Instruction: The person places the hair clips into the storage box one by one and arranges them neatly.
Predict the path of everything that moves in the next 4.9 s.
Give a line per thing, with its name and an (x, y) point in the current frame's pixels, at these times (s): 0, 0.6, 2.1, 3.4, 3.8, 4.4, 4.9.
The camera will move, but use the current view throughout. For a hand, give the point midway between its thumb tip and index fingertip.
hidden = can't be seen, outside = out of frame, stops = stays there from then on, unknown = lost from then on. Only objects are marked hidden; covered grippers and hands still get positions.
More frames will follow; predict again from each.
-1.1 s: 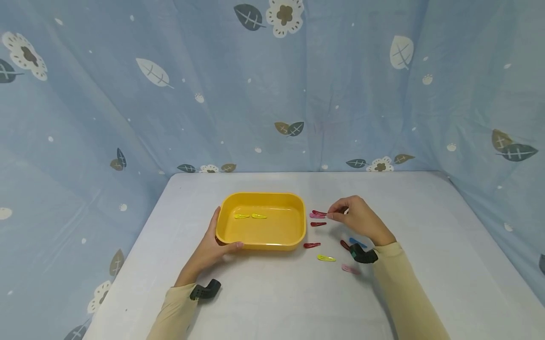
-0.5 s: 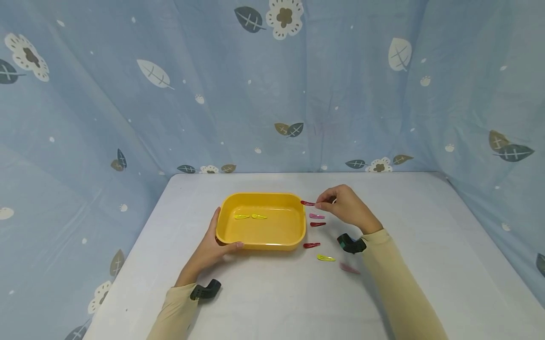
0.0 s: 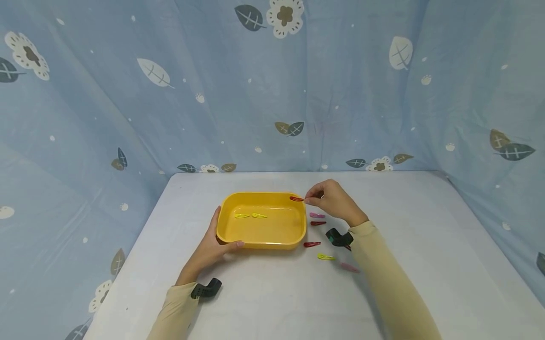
red hair clip: (297, 199) (285, 199) (272, 207) (274, 215) stops
right hand: (304, 203) (291, 201) (276, 209) (279, 214) stops

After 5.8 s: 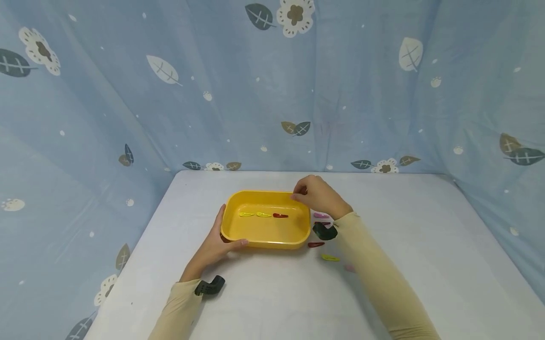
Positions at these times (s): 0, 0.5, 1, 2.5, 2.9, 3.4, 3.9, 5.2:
right hand: (291, 199) (312, 201) (323, 206) (329, 223) (329, 225) (329, 226) (329, 228) (330, 223)

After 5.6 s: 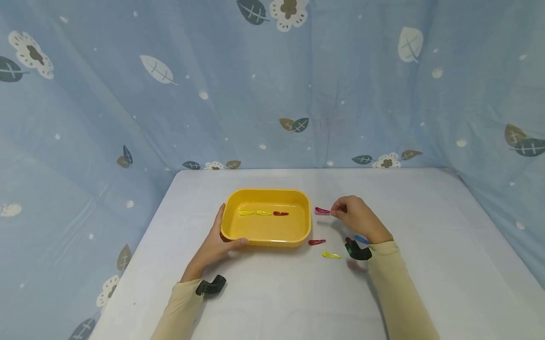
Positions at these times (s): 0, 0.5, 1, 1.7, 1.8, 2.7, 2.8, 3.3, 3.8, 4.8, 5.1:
red hair clip: (323, 210) (317, 202) (297, 193) (272, 192) (269, 192) (253, 198) (252, 199) (247, 204) (245, 209) (246, 216) (245, 218)
right hand: (330, 216) (324, 208) (305, 197) (280, 195) (277, 195) (259, 202) (257, 203) (253, 207) (250, 212) stops

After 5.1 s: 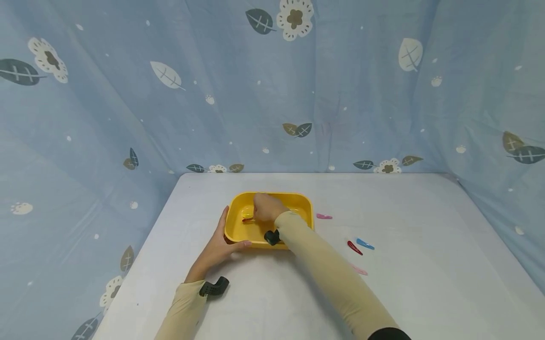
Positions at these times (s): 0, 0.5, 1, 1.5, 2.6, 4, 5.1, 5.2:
right hand: (255, 218) (253, 220) (253, 220) (252, 217) (300, 190) (333, 208) (329, 219) (329, 219)

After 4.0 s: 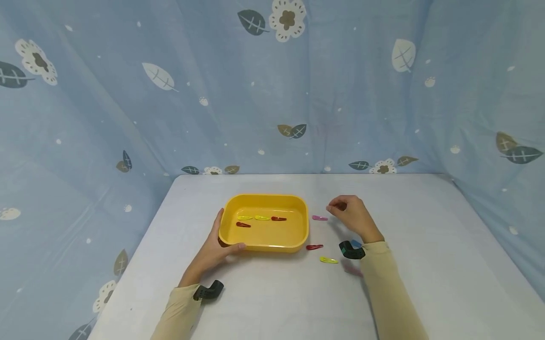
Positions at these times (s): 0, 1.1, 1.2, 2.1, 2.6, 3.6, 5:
pink hair clip: (319, 218) (319, 218) (319, 218) (319, 217) (319, 213) (313, 207) (275, 198)
right hand: (328, 209) (325, 221) (324, 221) (324, 221) (325, 218) (320, 212) (280, 201)

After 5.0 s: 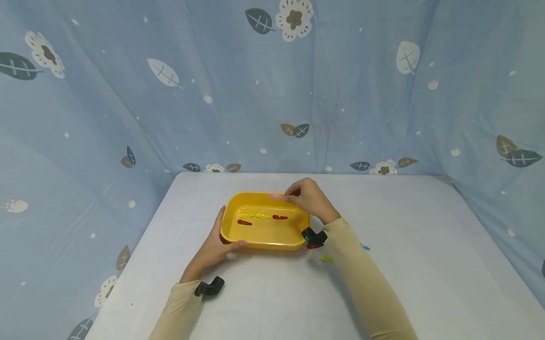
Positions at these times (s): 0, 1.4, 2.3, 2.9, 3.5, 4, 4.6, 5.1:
pink hair clip: (278, 196) (261, 206) (261, 217) (263, 223) stops
right hand: (282, 200) (265, 209) (266, 219) (265, 224) (266, 226) (266, 227) (270, 211) (308, 198)

